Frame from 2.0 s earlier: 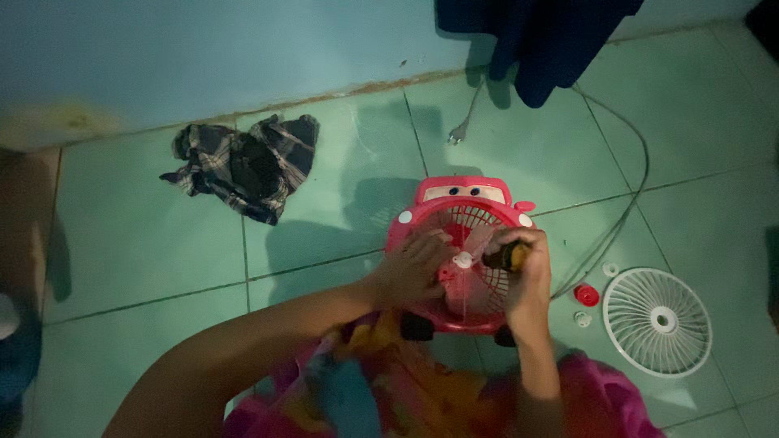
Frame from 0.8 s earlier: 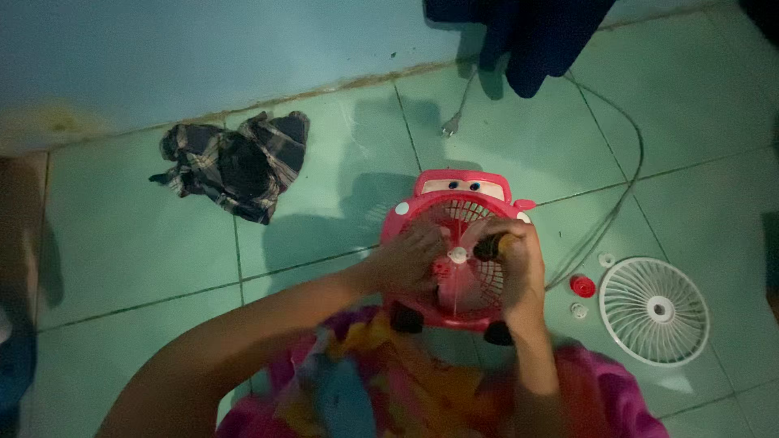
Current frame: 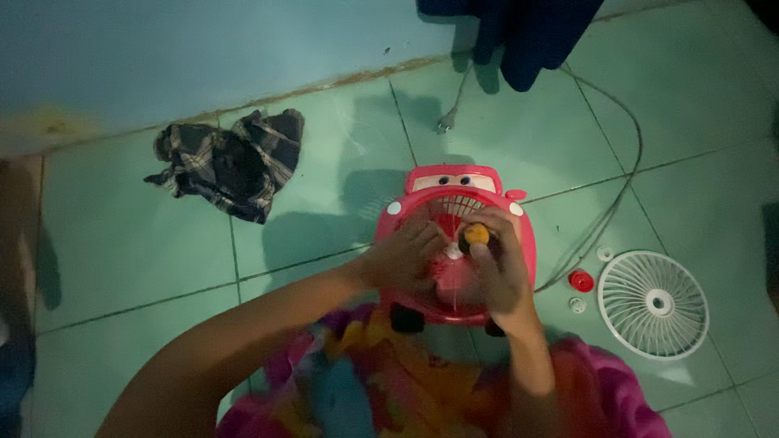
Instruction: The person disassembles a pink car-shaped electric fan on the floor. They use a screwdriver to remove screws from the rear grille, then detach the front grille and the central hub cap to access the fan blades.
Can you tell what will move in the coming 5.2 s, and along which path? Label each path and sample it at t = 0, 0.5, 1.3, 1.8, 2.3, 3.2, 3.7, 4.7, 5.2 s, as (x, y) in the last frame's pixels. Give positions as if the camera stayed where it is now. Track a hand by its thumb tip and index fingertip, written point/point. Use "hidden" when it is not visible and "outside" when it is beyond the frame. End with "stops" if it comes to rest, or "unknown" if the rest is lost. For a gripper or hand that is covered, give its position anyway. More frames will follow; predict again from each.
black and yellow screwdriver: (472, 238) (493, 238) (484, 240) (484, 240) (487, 246) (510, 248) (502, 247) (483, 241) (480, 231)
left hand: (429, 283)/(444, 244) (434, 287)/(444, 239) (437, 293)/(446, 251) (443, 272)/(447, 245) (444, 272)/(445, 244) (443, 275)/(446, 247) (441, 267)/(444, 243) (422, 259)/(425, 243) (400, 247)/(399, 247)
right hand: (479, 246)/(476, 221) (481, 244)/(487, 219) (511, 228)/(478, 226) (509, 229)/(479, 229) (487, 238)/(480, 238) (480, 235)/(510, 229) (476, 237)/(490, 235) (492, 232)/(482, 222) (501, 223)/(480, 213)

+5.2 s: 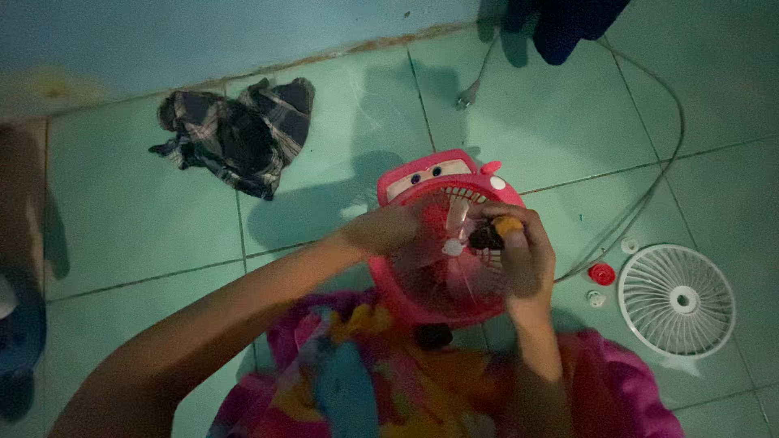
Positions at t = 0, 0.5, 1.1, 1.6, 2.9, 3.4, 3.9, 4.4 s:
black and yellow screwdriver: (491, 235) (484, 247) (485, 249) (488, 235) (489, 242) (496, 242) (516, 241) (475, 235)
left hand: (406, 239)/(405, 239) (409, 235)/(407, 234) (433, 273)/(428, 224) (428, 266)/(420, 253) (428, 270)/(419, 254) (427, 272)/(422, 260) (428, 267)/(424, 257) (429, 265)/(423, 249)
right hand: (515, 228)/(492, 213) (468, 253)/(498, 233) (473, 249)/(495, 228) (526, 243)/(495, 202) (526, 239)/(493, 207) (500, 243)/(512, 226) (548, 237)/(523, 223) (480, 238)/(482, 215)

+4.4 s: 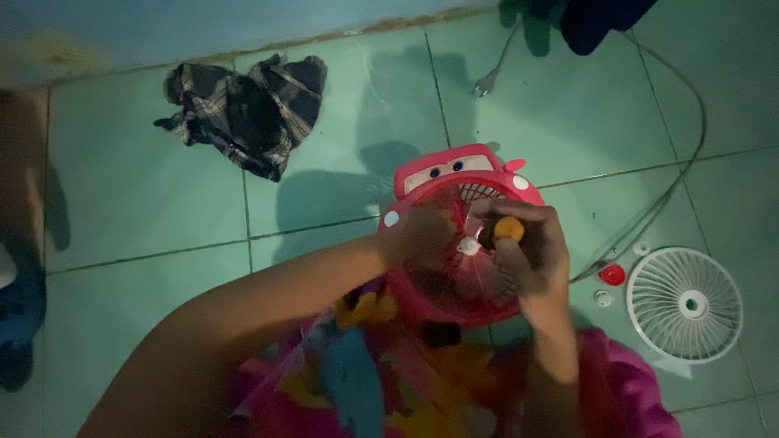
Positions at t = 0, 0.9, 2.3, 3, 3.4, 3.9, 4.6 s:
black and yellow screwdriver: (498, 234) (508, 230) (528, 225) (529, 239) (516, 222) (530, 230) (533, 240)
left hand: (440, 258)/(435, 242) (443, 259)/(435, 247) (448, 263)/(444, 232) (446, 266)/(454, 226) (454, 237)/(442, 231) (433, 261)/(441, 240) (437, 268)/(438, 237)
right hand: (503, 237)/(507, 213) (519, 228)/(519, 206) (561, 228)/(551, 198) (528, 234)/(543, 221) (529, 226)/(539, 204) (530, 229)/(568, 220) (517, 227)/(528, 219)

